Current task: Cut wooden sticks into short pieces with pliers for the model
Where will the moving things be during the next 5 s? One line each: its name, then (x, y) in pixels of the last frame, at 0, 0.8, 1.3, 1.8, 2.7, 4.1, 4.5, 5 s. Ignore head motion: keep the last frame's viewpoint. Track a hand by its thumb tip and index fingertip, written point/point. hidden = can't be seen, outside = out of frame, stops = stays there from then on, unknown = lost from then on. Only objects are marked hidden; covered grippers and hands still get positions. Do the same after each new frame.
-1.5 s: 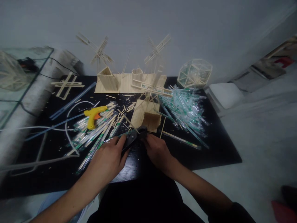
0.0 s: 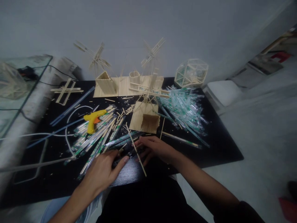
black cutting pliers: (123, 155) (120, 152) (120, 152) (132, 148) (134, 147) (134, 150) (136, 152) (136, 149)
wooden stick: (136, 151) (147, 135) (147, 141) (145, 137) stops
left hand: (126, 156)/(120, 162) (124, 154)/(113, 163) (123, 153)/(119, 162) (130, 153)/(124, 152) (131, 153)/(128, 153) (132, 154)/(130, 152) (132, 155)/(133, 151) (134, 153)/(133, 158)
right hand: (138, 139)/(134, 148) (143, 138)/(146, 142) (147, 147)/(148, 145) (143, 149)/(143, 152) (144, 147)/(143, 151) (145, 146)/(147, 154) (147, 148)/(149, 156) (146, 146)/(145, 155)

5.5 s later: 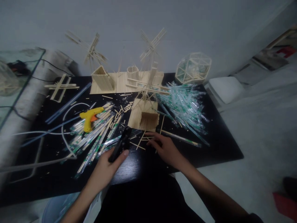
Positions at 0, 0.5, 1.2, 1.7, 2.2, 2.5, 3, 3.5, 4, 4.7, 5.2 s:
black cutting pliers: (121, 144) (137, 144) (119, 143) (122, 144) (118, 144) (116, 145) (124, 149) (130, 159) (134, 163) (134, 164) (119, 147)
wooden stick: (141, 140) (138, 140) (134, 141) (135, 141) (132, 140) (129, 139) (134, 142) (135, 140) (135, 142) (135, 143) (134, 151)
left hand: (126, 149)/(124, 157) (136, 148)/(134, 147) (131, 154)/(131, 158) (134, 153)/(131, 158) (131, 152)/(129, 156) (129, 153)/(127, 156) (133, 156)/(132, 160) (131, 162)/(131, 154) (130, 167)/(134, 152) (130, 167)/(135, 152) (132, 153)/(128, 150)
right hand: (150, 141)/(145, 136) (150, 145)/(150, 137) (142, 144)/(141, 141) (146, 151)/(144, 146) (147, 146)/(142, 143) (142, 147)/(136, 145) (132, 149)/(134, 147) (134, 151)/(135, 147) (134, 155)/(134, 153) (136, 159)/(133, 159) (136, 153)/(130, 152)

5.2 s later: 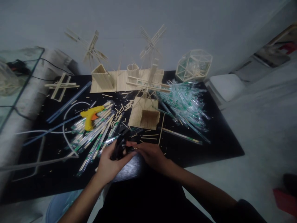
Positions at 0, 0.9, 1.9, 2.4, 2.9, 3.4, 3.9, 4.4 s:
black cutting pliers: (120, 145) (124, 145) (122, 155) (122, 155) (122, 155) (123, 155) (126, 156) (127, 156)
left hand: (133, 151)/(129, 148) (134, 150)/(131, 148) (115, 165)/(113, 153) (116, 164)/(113, 152) (115, 164)/(112, 152) (110, 168)/(111, 164) (110, 170)/(113, 173) (108, 170)/(113, 172)
right hand: (137, 151)/(131, 150) (135, 151)/(131, 150) (136, 150)/(136, 153) (136, 149)/(135, 152) (137, 149)/(134, 151) (137, 149)/(139, 155) stops

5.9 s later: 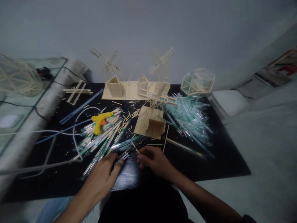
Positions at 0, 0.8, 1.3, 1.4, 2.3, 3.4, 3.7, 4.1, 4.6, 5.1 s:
black cutting pliers: (119, 159) (131, 153) (129, 157) (129, 157) (128, 157) (116, 155) (114, 153) (118, 149) (118, 153) (119, 153)
wooden stick: (135, 148) (142, 145) (141, 148) (141, 148) (140, 150) (148, 155) (153, 152) hidden hidden hidden
short wooden stick piece: hidden (140, 152) (140, 152) (140, 152) (140, 152) (140, 152) (140, 152) (136, 149) (137, 149) (150, 152)
left hand: (122, 159)/(119, 166) (128, 158)/(125, 161) (127, 160)/(125, 162) (127, 160)/(125, 163) (127, 160)/(126, 160) (112, 160)/(108, 158) (113, 156)/(109, 157) (123, 154)/(120, 158) (124, 158)/(121, 164) (124, 157)/(121, 164)
right hand: (137, 155)/(137, 156) (146, 150)/(148, 159) (144, 151)/(149, 162) (144, 151)/(148, 163) (143, 155)/(143, 161) (146, 152)/(143, 151) (150, 148)/(148, 147) (142, 154)/(138, 151) (145, 152)/(140, 152) (155, 151)/(152, 152)

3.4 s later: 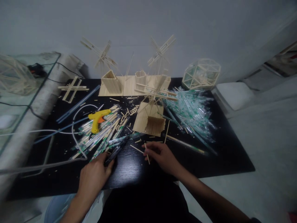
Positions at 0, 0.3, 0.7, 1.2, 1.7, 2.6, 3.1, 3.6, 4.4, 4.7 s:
black cutting pliers: (115, 153) (113, 151) (117, 148) (117, 152) (117, 151) (117, 151) (117, 151) (117, 151) (121, 147) (129, 147)
short wooden stick piece: (137, 149) (137, 149) (135, 148) (136, 147) (149, 149) (147, 145) (146, 146) (144, 146) (147, 146) (149, 145)
left hand: (111, 158)/(108, 156) (112, 155)/(108, 155) (122, 152)/(119, 156) (123, 156)/(121, 162) (123, 156)/(121, 162) (123, 156)/(120, 163) (123, 155)/(120, 162) (123, 156)/(120, 163) (131, 152)/(131, 149) (138, 152)/(139, 147)
right hand: (144, 150)/(142, 149) (149, 147)/(147, 145) (141, 152)/(137, 149) (144, 150)/(140, 150) (155, 149)/(151, 149) (153, 145)/(151, 146) (151, 146)/(148, 144) (151, 145)/(148, 146) (164, 143)/(159, 138) (161, 145)/(158, 140)

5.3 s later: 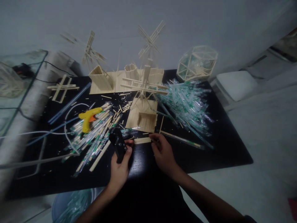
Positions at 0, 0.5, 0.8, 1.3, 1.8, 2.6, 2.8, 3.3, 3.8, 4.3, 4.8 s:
black cutting pliers: (118, 145) (117, 145) (117, 145) (116, 144) (107, 146) (108, 148) (108, 147) (109, 148) stops
long wooden stick: (161, 126) (161, 126) (161, 126) (161, 126) (161, 126) (161, 126) (161, 126) (161, 126) (159, 137) (160, 136) (168, 134)
left hand: (130, 147)/(131, 144) (130, 147)/(131, 143) (130, 147)/(131, 143) (128, 147)/(130, 144) (120, 148)/(119, 154) (121, 150)/(120, 155) stops
right hand: (153, 143)/(150, 137) (154, 145)/(151, 137) (153, 146)/(150, 137) (153, 146)/(151, 137) (158, 142)/(159, 142) (155, 141)/(155, 142) (154, 141)/(155, 142) (159, 138)/(161, 141) (160, 136)/(163, 138) (161, 135)/(163, 132) (167, 133)/(166, 128)

